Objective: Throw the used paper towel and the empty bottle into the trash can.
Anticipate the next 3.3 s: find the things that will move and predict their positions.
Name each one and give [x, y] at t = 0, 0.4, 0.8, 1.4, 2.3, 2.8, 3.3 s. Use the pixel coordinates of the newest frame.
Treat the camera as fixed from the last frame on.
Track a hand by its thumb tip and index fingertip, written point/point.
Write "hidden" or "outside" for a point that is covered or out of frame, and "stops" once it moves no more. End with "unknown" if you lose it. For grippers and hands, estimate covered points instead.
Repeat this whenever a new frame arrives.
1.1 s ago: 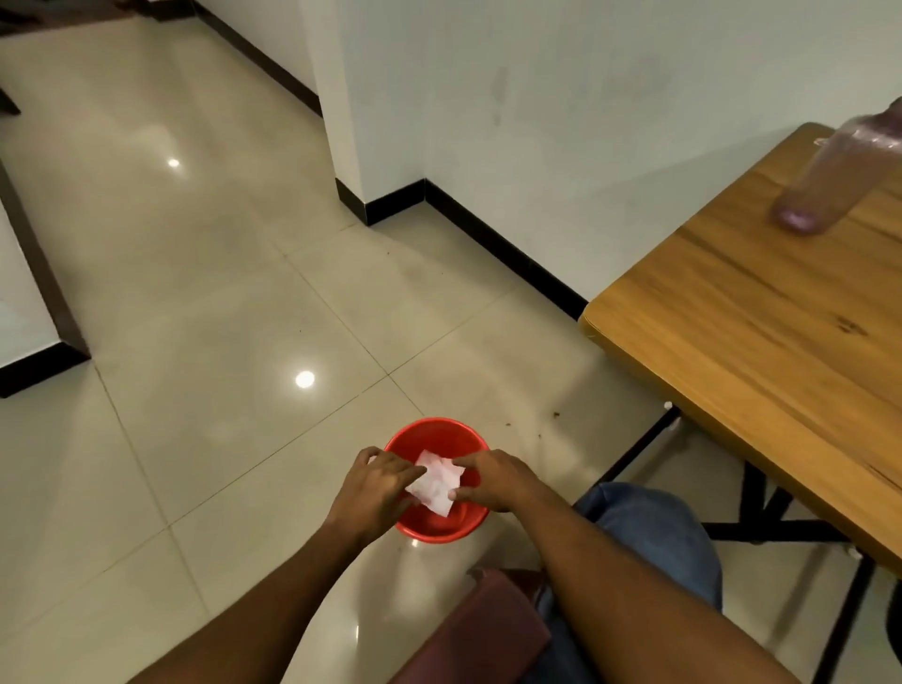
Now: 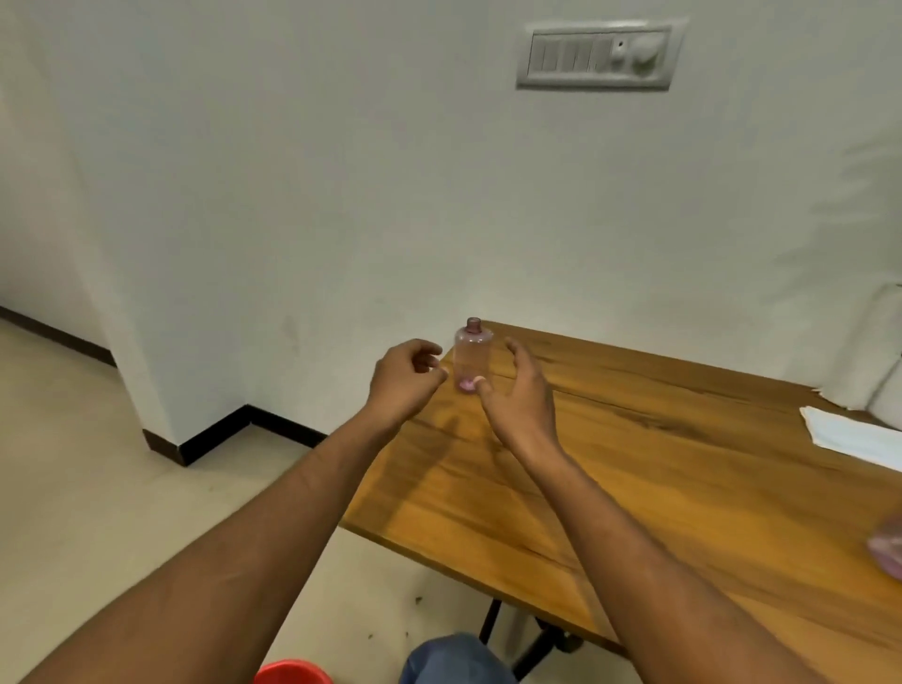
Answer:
empty pink bottle without cap: [472, 355] [473, 350] [368, 377] [248, 669] hidden hidden hidden
pink bottle with black pump: [889, 544] [889, 544] [889, 544] [889, 544] [889, 544] [889, 544] outside
left hand: [446, 373]/[443, 352] [461, 380]/[460, 352] [365, 413]/[355, 374] [183, 643]/[232, 663] [253, 566]/[273, 569] [656, 431]/[668, 406] [899, 552]/outside
right hand: [482, 376]/[511, 332] [461, 380]/[486, 330] [366, 410]/[391, 354] outside/[269, 643] [326, 611]/[321, 534] [863, 474]/outside outside

